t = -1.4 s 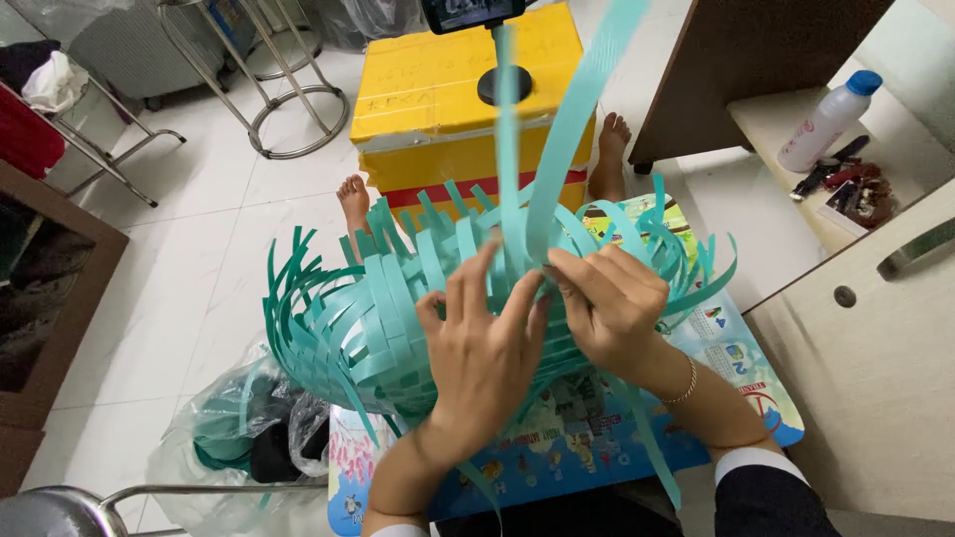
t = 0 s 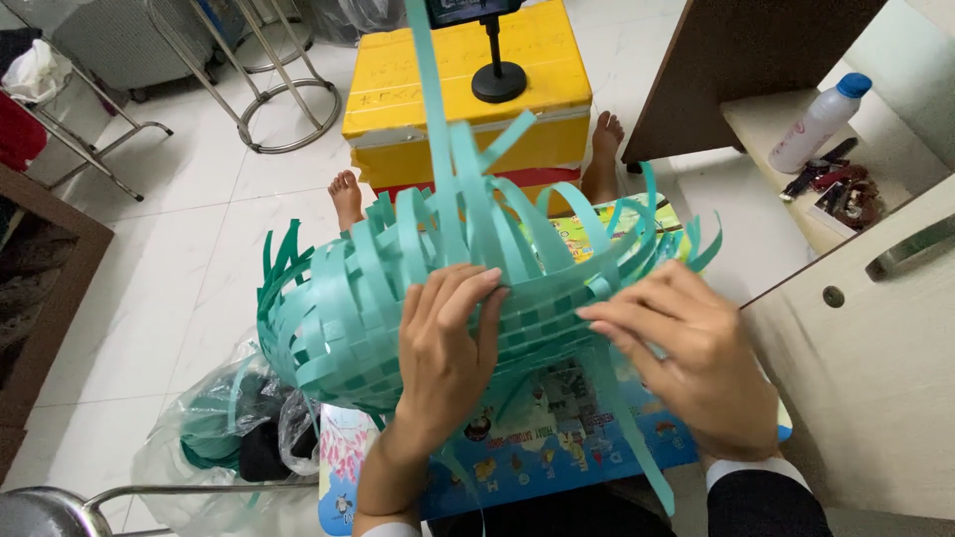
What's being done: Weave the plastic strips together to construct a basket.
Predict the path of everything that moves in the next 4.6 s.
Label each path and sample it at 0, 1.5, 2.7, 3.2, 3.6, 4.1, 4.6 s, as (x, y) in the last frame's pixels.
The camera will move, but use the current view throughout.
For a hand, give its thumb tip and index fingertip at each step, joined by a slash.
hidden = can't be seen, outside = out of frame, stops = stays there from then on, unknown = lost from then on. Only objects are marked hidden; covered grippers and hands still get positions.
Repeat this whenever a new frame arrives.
left hand: (500, 289)/(491, 278) (498, 281)/(497, 260) (519, 299)/(521, 299) (502, 281)/(495, 289) (482, 273)/(477, 274) (484, 272)/(473, 272) (482, 269)/(467, 268)
right hand: (594, 332)/(576, 304) (523, 279)/(533, 274) (595, 262)/(596, 267) (538, 269)/(541, 262) (521, 268)/(535, 266) (519, 273)/(539, 276) (508, 279)/(532, 290)

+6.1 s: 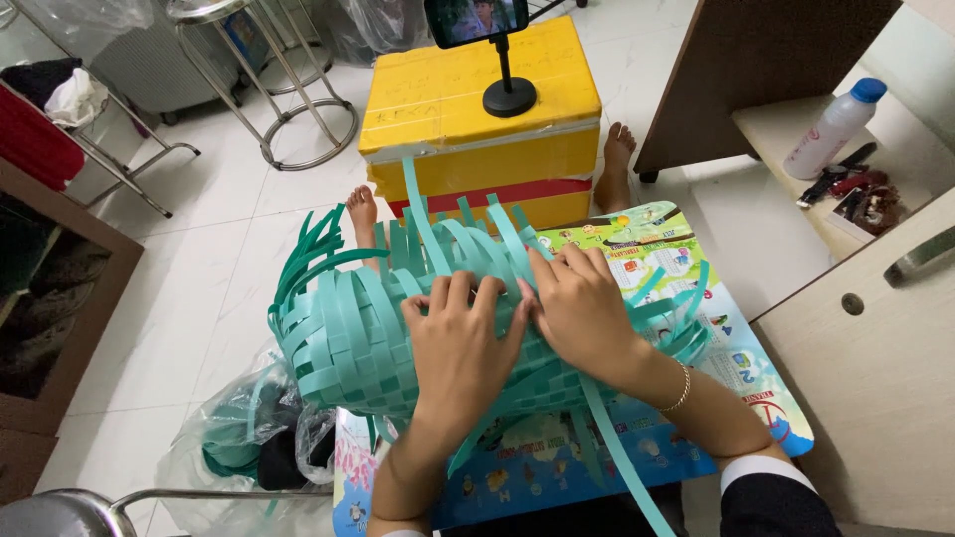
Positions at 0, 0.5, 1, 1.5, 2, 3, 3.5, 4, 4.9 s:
teal woven plastic strip basket: (477, 328) (477, 329) (479, 327) (479, 327) (476, 326) (492, 293) (496, 292) stops
left hand: (521, 306)/(501, 295) (524, 309)/(502, 299) (524, 310)/(504, 297) (525, 307)/(505, 302) (525, 307)/(504, 292) (378, 248)/(390, 234) (379, 221)/(397, 231) (376, 230)/(426, 238) (446, 252)/(423, 236)
right hand: (523, 280)/(530, 251) (521, 284)/(526, 256) (528, 288)/(517, 267) (526, 293)/(509, 265) (526, 285)/(516, 267) (577, 187)/(591, 194) (580, 185)/(590, 193) (588, 173)/(594, 192) (591, 210)/(590, 196)

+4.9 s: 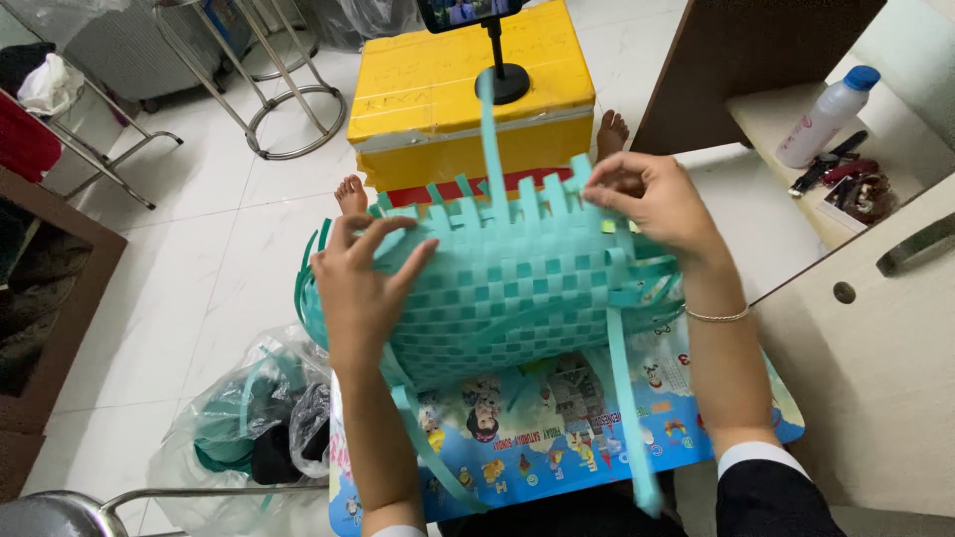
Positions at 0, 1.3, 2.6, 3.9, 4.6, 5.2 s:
teal woven plastic strip basket: (492, 280) (512, 227) (488, 217) (494, 235) (507, 231) (507, 234)
left hand: (437, 244)/(413, 227) (415, 224)/(409, 211) (458, 215)/(447, 197) (559, 261)/(529, 231) (462, 228)/(455, 186) (464, 220)/(441, 192)
right hand: (585, 200)/(585, 184) (642, 187)/(654, 187) (595, 169)/(596, 172) (612, 249)/(620, 238) (623, 247)/(628, 238) (632, 249)/(628, 235)

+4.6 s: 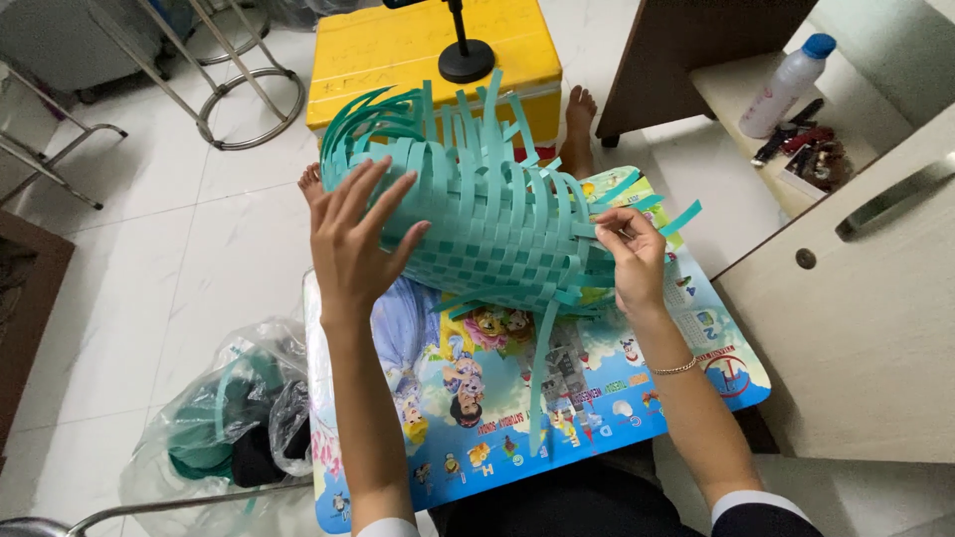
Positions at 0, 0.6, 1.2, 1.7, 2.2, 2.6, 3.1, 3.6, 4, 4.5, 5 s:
teal woven plastic strip basket: (477, 216) (476, 220) (473, 225) (465, 225) (460, 226) (459, 238) (453, 234) (428, 253) (441, 232) (448, 228) (448, 225)
left hand: (428, 217)/(418, 173) (431, 208)/(404, 179) (429, 239)/(385, 202) (410, 221)/(371, 200) (397, 216)/(356, 201) (401, 218)/(362, 202) (386, 231)/(345, 219) (389, 322)/(334, 294) (405, 302)/(348, 287) (408, 296)/(365, 290) (399, 297)/(368, 290)
right hand: (596, 227)/(600, 218) (605, 229)/(600, 215) (605, 235)/(603, 218) (592, 249)/(587, 253) (562, 274)/(565, 274) (571, 306)/(579, 312) (562, 249)/(561, 253) (547, 269)/(547, 269) (567, 283)/(562, 291) (573, 284)/(575, 295) (555, 292)/(572, 271)

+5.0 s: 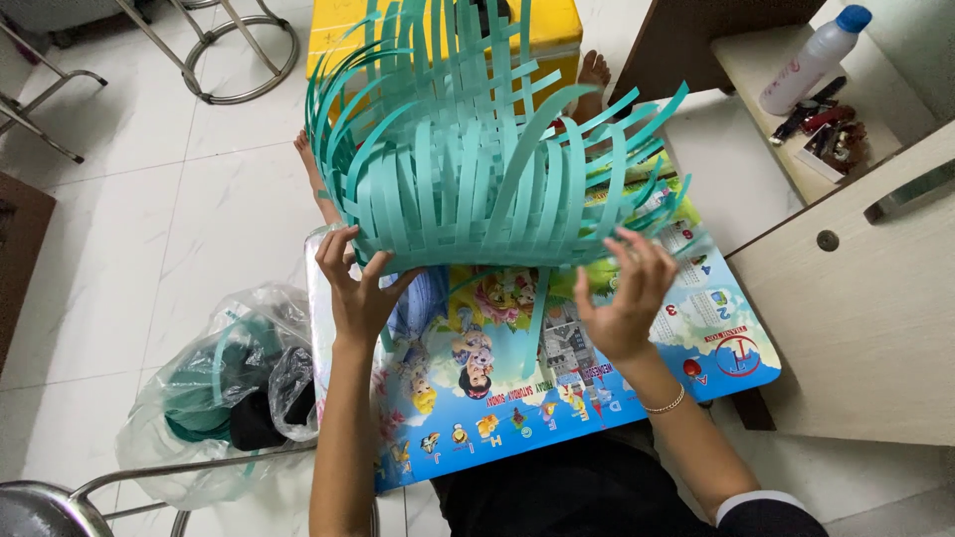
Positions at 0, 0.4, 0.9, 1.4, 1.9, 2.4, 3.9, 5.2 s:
teal woven plastic strip basket: (470, 186) (469, 190) (465, 184) (466, 182) (473, 220) (466, 280) (460, 309) (461, 315)
left hand: (414, 262)/(385, 253) (408, 260)/(385, 254) (403, 251)/(371, 255) (396, 264)/(361, 250) (397, 313)/(328, 271) (338, 323)/(348, 272) (406, 372)/(365, 337) (500, 290)/(492, 292)
right hand: (582, 261)/(605, 239) (540, 278)/(555, 236) (535, 253)/(552, 247) (558, 226)/(558, 223) (579, 223)/(605, 190) (563, 247)/(569, 194) (554, 336)/(576, 265) (590, 318)/(618, 271)

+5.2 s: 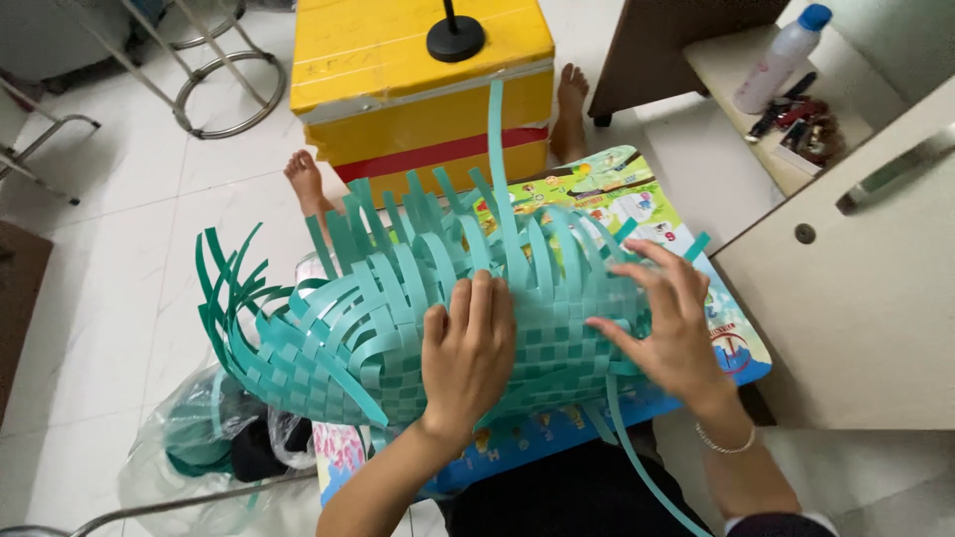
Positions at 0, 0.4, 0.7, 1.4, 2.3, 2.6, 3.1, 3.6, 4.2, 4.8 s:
teal woven plastic strip basket: (463, 321) (461, 325) (459, 323) (458, 327) (442, 318) (448, 312) (457, 319) (475, 313) (494, 262) (492, 269)
left hand: (499, 294)/(491, 297) (500, 295)/(492, 298) (505, 299)/(496, 302) (485, 301)/(490, 307) (507, 305)/(510, 283) (495, 310)/(517, 280) (507, 319)/(526, 309) (373, 382)/(361, 358) (397, 333)/(408, 303) (411, 333)/(437, 308)
right hand: (588, 316)/(611, 268) (570, 349)/(590, 302) (560, 356)/(573, 321) (550, 380)/(557, 335) (513, 382)/(514, 333) (505, 372)/(509, 318) (493, 393)/(499, 313) (494, 417)/(507, 324) (519, 348)/(527, 301) (518, 347)/(528, 295)

